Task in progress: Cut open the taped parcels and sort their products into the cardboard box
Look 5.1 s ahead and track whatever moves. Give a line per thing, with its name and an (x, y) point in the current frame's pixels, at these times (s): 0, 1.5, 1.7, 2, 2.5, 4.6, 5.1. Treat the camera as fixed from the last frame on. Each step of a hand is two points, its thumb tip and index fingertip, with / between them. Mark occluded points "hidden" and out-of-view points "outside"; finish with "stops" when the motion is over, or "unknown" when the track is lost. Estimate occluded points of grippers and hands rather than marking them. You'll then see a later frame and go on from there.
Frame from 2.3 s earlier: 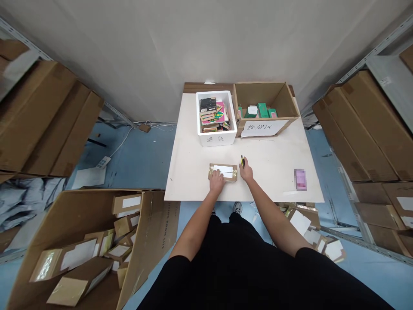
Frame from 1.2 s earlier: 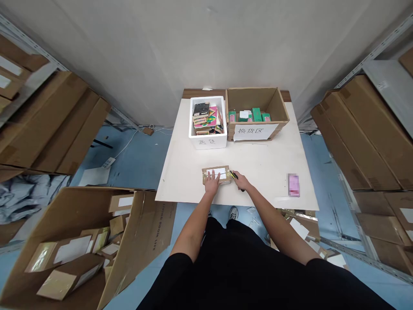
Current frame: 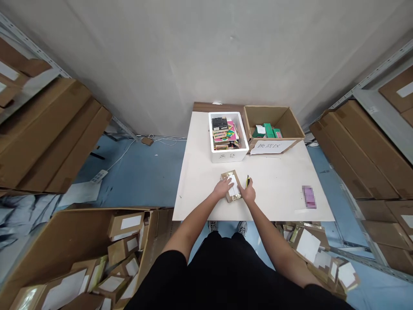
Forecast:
yellow and black utility knife: (248, 182) (245, 193) (251, 193) (269, 195) (288, 216) stops
left hand: (227, 191)/(233, 186) (231, 193)/(232, 187) (230, 193)/(231, 187) (230, 193)/(229, 187) (226, 188)/(224, 180) (231, 192)/(233, 188) (225, 195)/(230, 186)
right hand: (239, 185)/(250, 179) (244, 199)/(242, 193) (250, 197)/(251, 193) (274, 192)/(277, 193) (234, 188)/(242, 183) (240, 191)/(246, 179) (234, 190)/(241, 177)

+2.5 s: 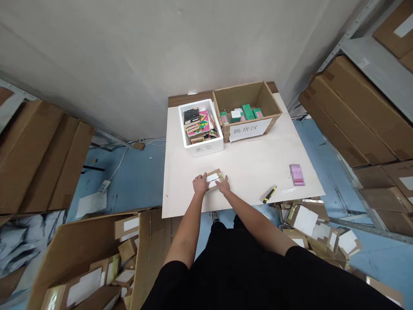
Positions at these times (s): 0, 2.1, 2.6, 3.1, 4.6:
left hand: (208, 182)/(205, 174) (211, 185)/(214, 181) (206, 189)/(211, 179) (204, 189)/(207, 184) (209, 199)/(212, 196)

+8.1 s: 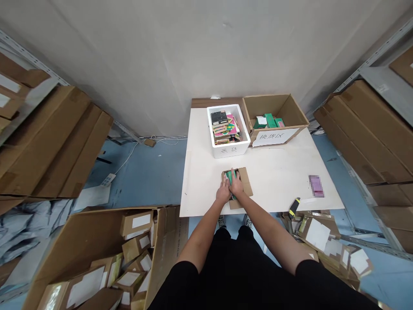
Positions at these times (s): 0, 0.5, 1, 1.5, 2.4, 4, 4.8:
green and pink product box: (232, 177) (235, 179) (234, 181) (236, 179) (259, 170) (265, 175) (273, 177)
light blue tumbler: hidden hidden hidden hidden hidden (263, 174) (295, 162)
left hand: (230, 191)/(228, 177) (231, 191)/(231, 178) (229, 189)/(227, 177) (229, 186)/(228, 176) (258, 172)/(258, 162) (267, 181)/(260, 169) (275, 183)/(259, 162)
right hand: (230, 180)/(233, 168) (234, 186)/(237, 174) (233, 187)/(237, 174) (235, 184)/(241, 172) (258, 173)/(268, 159) (263, 179)/(263, 172) (298, 156)/(301, 149)

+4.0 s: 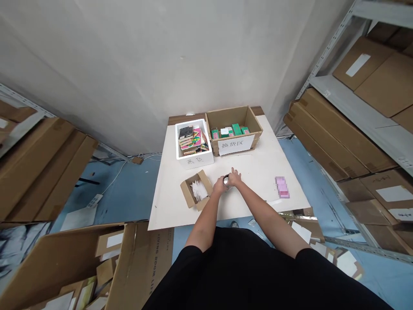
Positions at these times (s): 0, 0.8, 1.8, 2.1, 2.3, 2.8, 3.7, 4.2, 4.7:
light blue tumbler: (226, 181) (231, 168) (233, 154) (235, 154) (236, 153) (234, 154) (234, 160) (227, 170) (228, 181)
left hand: (230, 188)/(225, 177) (231, 189)/(219, 170) (240, 150)/(227, 132) (239, 147)/(222, 128) (241, 150)/(220, 125) (240, 149)/(220, 126) (238, 151)/(227, 134) (227, 169)/(225, 157) (228, 184)/(230, 176)
right hand: (226, 186)/(228, 179) (231, 162)/(235, 155) (230, 168)/(239, 139) (231, 167)/(244, 139) (230, 166)/(243, 139) (231, 163)/(244, 141) (229, 168)/(242, 146) (234, 176)/(236, 174) (232, 175)/(233, 179)

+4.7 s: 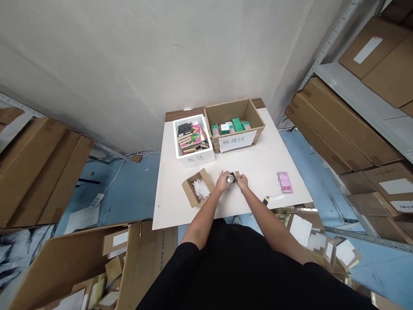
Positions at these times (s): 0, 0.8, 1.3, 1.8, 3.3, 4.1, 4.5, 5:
taped cardboard parcel with white label and padding: (199, 188) (199, 188) (199, 188) (199, 188) (206, 188) (356, 237) (393, 279) hidden
green and pink product box: (231, 180) (230, 178) (227, 154) (216, 118) stops
left hand: (231, 183)/(232, 174) (233, 182)/(227, 174) (226, 159)/(225, 155) unknown
right hand: (235, 173)/(236, 177) (233, 181)/(234, 174) (228, 157)/(229, 153) (216, 119)/(220, 110) (214, 204)/(213, 195) (332, 255)/(337, 251) (406, 293)/outside (296, 208)/(302, 194)

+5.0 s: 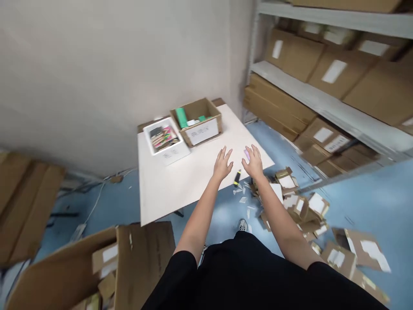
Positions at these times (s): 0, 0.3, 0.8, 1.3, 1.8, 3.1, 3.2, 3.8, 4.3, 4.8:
small cardboard parcel with shiny tape: outside outside outside outside outside (66, 220) (101, 195) (174, 173) (177, 172) (186, 163)
left hand: (232, 163)/(232, 150) (164, 187)/(157, 176) (56, 303)/(35, 304) outside outside (78, 233)/(69, 220) (108, 208)/(102, 196) (175, 180)/(172, 172) (179, 174)/(181, 167) (190, 177)/(191, 168)
right hand: (244, 160)/(245, 148) (173, 180)/(168, 167) (70, 275)/(46, 274) (45, 308)/outside outside (95, 219)/(74, 214) (122, 199)/(108, 191) (184, 180)/(179, 173) (185, 171)/(185, 159) (198, 173)/(194, 166)

